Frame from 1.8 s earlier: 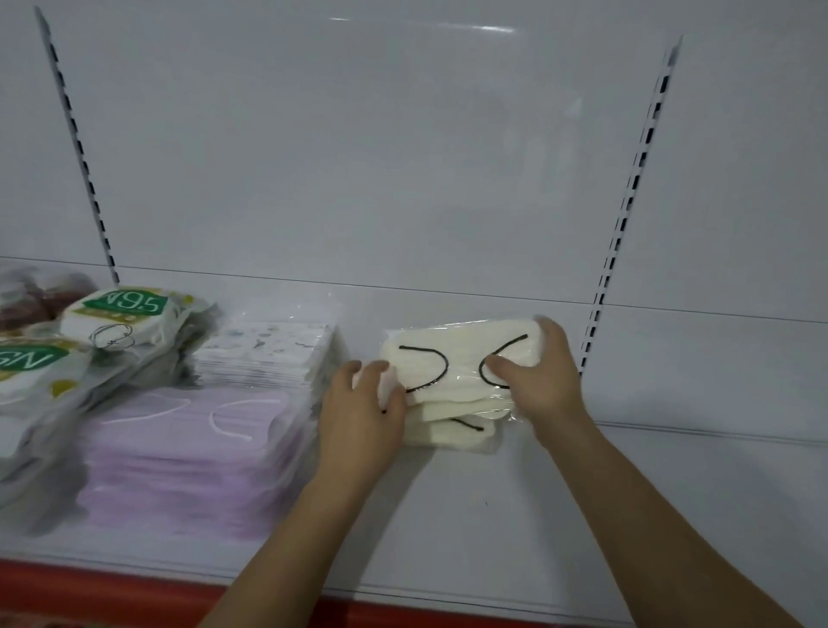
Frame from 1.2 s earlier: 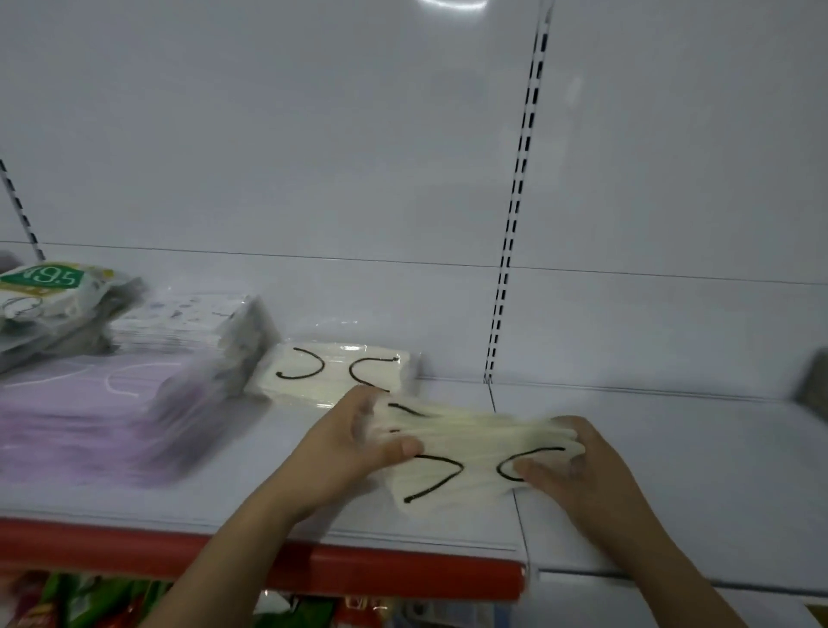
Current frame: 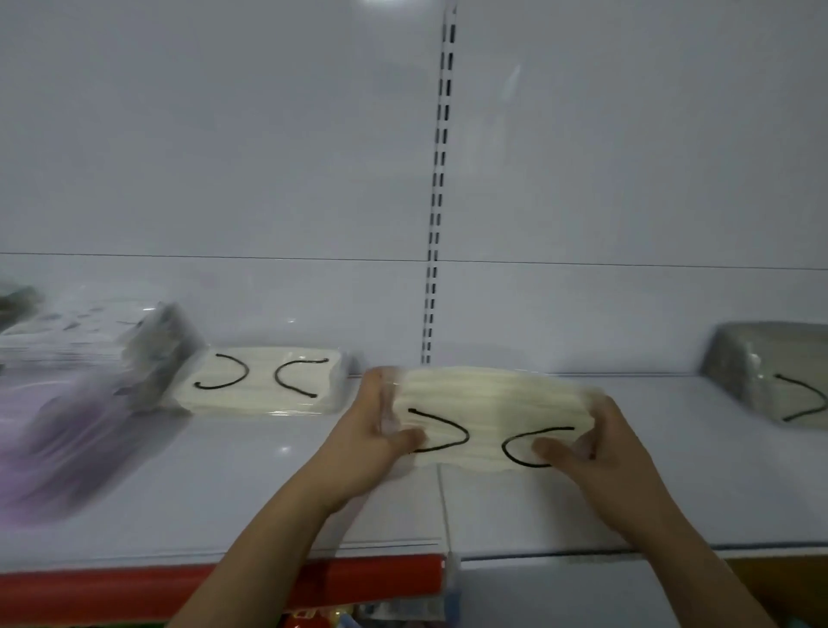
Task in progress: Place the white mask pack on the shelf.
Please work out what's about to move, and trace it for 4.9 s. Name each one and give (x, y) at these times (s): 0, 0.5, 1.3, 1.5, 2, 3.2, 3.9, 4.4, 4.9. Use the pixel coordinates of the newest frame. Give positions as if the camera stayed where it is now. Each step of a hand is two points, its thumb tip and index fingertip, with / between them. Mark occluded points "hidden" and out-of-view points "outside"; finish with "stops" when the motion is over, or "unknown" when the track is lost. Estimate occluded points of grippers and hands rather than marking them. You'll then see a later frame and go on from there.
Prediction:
white mask pack with black ear loops: (492, 418) (649, 369) (639, 365) (639, 366) (634, 351) stops
white mask pack with black ear loops: (261, 379) (261, 379) (261, 379) (261, 379) (261, 379) (269, 374) (369, 407) (527, 398) (660, 388)
left hand: (420, 432)/(411, 379) (600, 365)/(588, 342) (637, 380)/(640, 353) (639, 381)/(616, 351) (579, 359)/(549, 337) (245, 405)/(262, 377) (318, 420)/(306, 366) (476, 393)/(452, 343) (634, 393)/(601, 348)
right hand: (536, 445)/(555, 402) (701, 382)/(725, 342) (663, 400)/(660, 342) (674, 400)/(661, 345) (638, 359)/(623, 345) (288, 371)/(302, 360) (408, 431)/(426, 379) (575, 421)/(592, 366) (719, 396)/(724, 338)

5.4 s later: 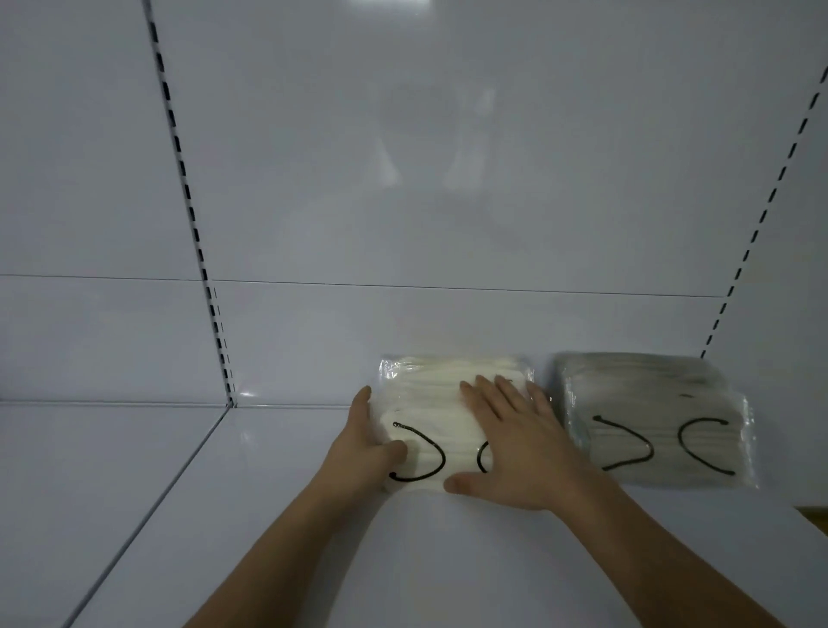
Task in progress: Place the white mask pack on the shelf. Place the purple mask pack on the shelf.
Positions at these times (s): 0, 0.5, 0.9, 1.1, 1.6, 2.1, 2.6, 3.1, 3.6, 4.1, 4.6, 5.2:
white mask pack with black ear loops: (462, 438) (464, 447) (465, 448) (473, 425) stops
left hand: (406, 454)/(398, 397) (403, 458)/(366, 382) (387, 456)/(359, 389) (358, 443)/(340, 392) (90, 456)/(119, 464) outside outside outside outside outside outside outside
right hand: (447, 477)/(464, 378) (451, 481)/(462, 390) (458, 462)/(471, 391) (449, 443)/(459, 401) (117, 488)/(140, 445) outside outside outside outside outside outside outside

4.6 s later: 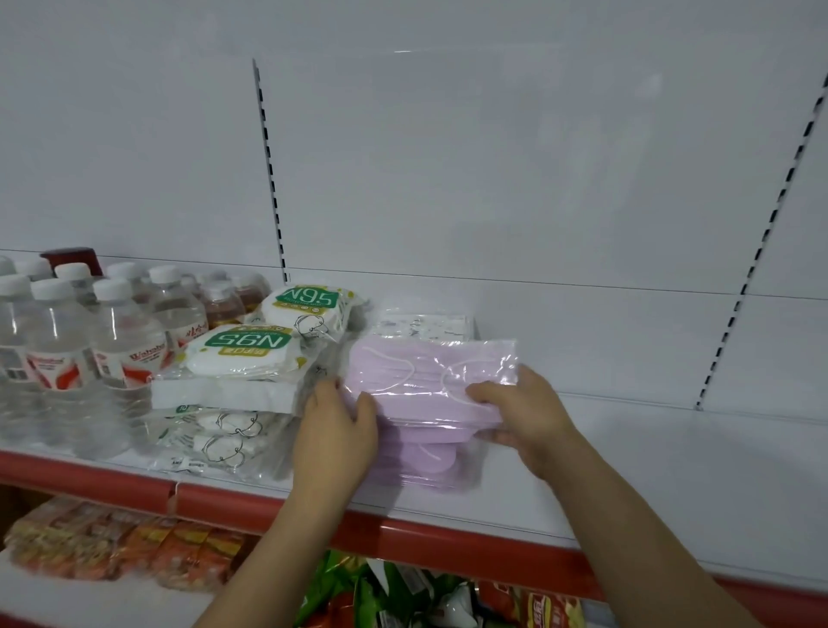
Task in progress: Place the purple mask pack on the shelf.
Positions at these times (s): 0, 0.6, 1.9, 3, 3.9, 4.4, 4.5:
purple mask pack: (430, 385) (679, 417) (823, 432) (788, 413) (773, 413) stops
left hand: (365, 390)/(334, 374) (623, 441)/(596, 387) (776, 424)/(750, 393) (761, 412)/(754, 401) outside outside outside
right hand: (468, 390)/(472, 368) (766, 444)/(779, 396) outside (823, 453)/(804, 380) outside outside outside

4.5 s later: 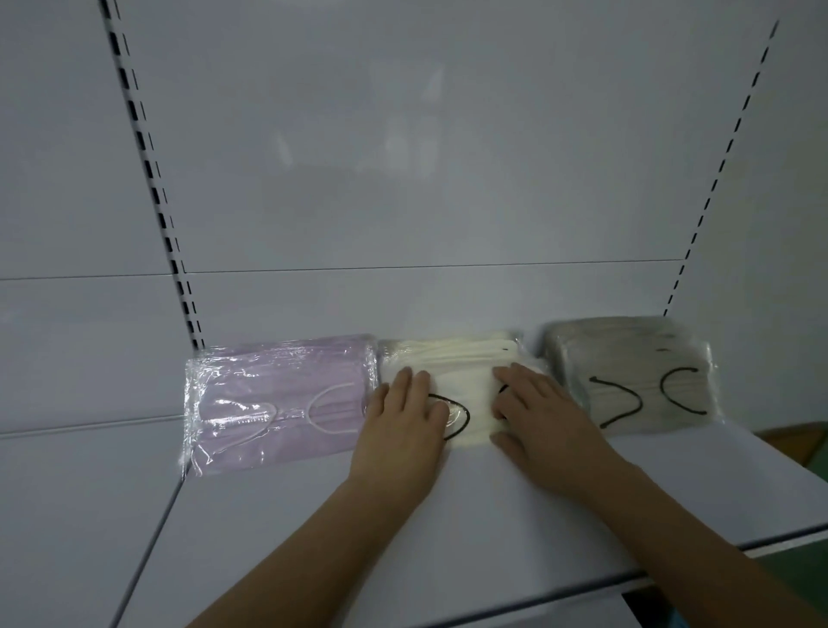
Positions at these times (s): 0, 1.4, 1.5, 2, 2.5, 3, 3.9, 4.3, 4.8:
white mask pack with black ear loops: (472, 407) (479, 394) (479, 394) (477, 396) (505, 388) stops
purple mask pack: outside outside outside outside outside outside outside (56, 519) (50, 547)
left hand: (424, 450)/(423, 423) (437, 431)/(438, 371) (439, 433)/(437, 371) (455, 426)/(436, 363) (295, 365)/(296, 363) outside outside outside outside
right hand: (503, 441)/(506, 416) (481, 424)/(456, 332) (484, 426)/(457, 338) (484, 429)/(463, 330) (324, 357)/(330, 342) outside outside outside outside

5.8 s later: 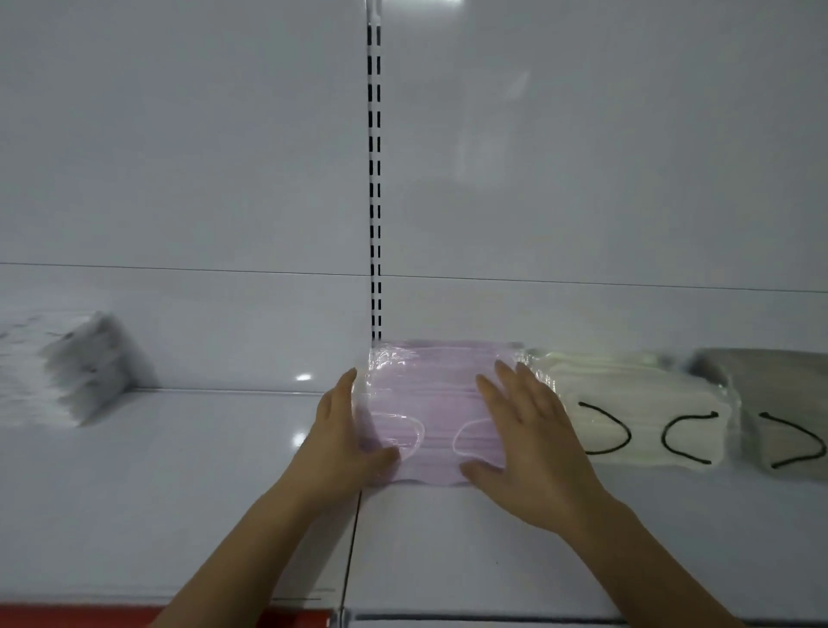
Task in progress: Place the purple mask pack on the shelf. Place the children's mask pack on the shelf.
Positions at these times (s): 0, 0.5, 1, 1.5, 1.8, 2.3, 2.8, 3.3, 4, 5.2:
white mask pack with black ear loops: (638, 417) (638, 417) (638, 417) (615, 433) (612, 435) (623, 438) (622, 425) stops
purple mask pack: (440, 431) (454, 429) (449, 441) (449, 441) (446, 445) (449, 444) (458, 445) stops
patterned children's mask pack: (54, 337) (54, 337) (54, 337) (54, 337) (54, 337) (54, 337) (54, 337) (54, 337) (54, 337) (92, 325)
left hand: (400, 453)/(361, 369) (417, 465)/(400, 371) (459, 490)/(462, 415) (491, 471)/(486, 422) (489, 470)/(466, 409) (493, 459)/(463, 403) (488, 432)/(468, 400) (77, 520)/(100, 455) outside outside
right hand: (464, 459)/(481, 373) (464, 467)/(463, 394) (557, 436)/(553, 384) (590, 438)/(598, 389) (592, 440)/(596, 386) (581, 438)/(581, 391) (541, 437)/(534, 392) (117, 549)/(182, 456) outside/(35, 352) (26, 320)/(68, 308)

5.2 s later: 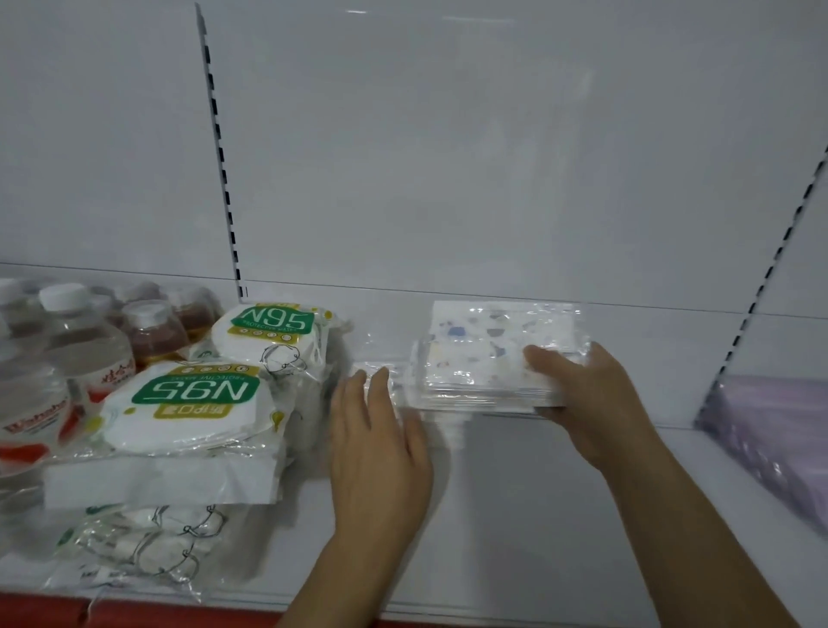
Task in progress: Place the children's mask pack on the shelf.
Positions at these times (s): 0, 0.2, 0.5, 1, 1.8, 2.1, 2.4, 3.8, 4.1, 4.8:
patterned children's mask pack: (498, 354) (577, 403) (614, 467) (634, 449) (635, 414) (639, 413) (658, 414) stops
patterned children's mask pack: (378, 382) (378, 382) (378, 382) (378, 382) (378, 382) (378, 382) (378, 382) (425, 372) (511, 435) (546, 480)
left hand: (411, 408)/(386, 371) (534, 410)/(459, 360) (597, 475)/(576, 440) (640, 460)/(616, 428) (627, 425)/(594, 402) (581, 408)/(550, 386) (533, 389)/(537, 385) (404, 389)/(383, 364) (501, 423)/(454, 375) (510, 492)/(504, 414)
right hand: (526, 353)/(535, 341) (614, 415)/(620, 385) (663, 502)/(671, 445) (699, 459)/(696, 401) (671, 466)/(658, 391) (661, 439)/(653, 370) (577, 399)/(566, 368) (453, 379)/(469, 360) (552, 459)/(568, 421) (586, 502)/(602, 422)

